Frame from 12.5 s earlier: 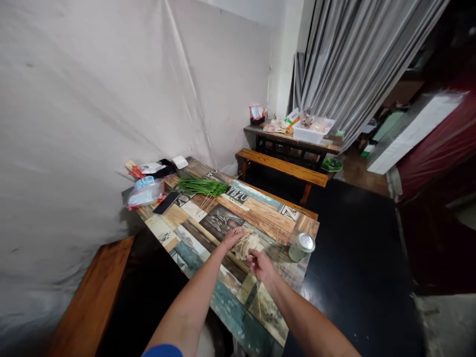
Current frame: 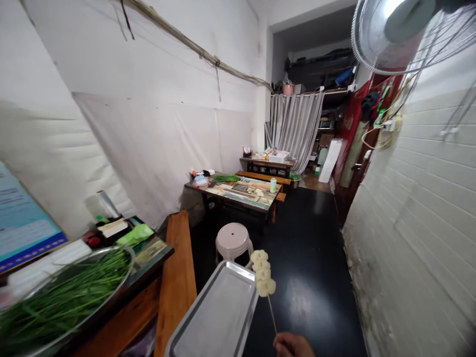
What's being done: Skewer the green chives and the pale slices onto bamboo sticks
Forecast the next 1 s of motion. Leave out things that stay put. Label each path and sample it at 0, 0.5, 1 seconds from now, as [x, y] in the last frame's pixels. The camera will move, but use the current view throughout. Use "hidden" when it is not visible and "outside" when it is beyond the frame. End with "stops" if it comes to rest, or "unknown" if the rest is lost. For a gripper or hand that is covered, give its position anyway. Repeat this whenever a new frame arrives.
full skewer of pale slices: hidden [267, 209] [277, 188]

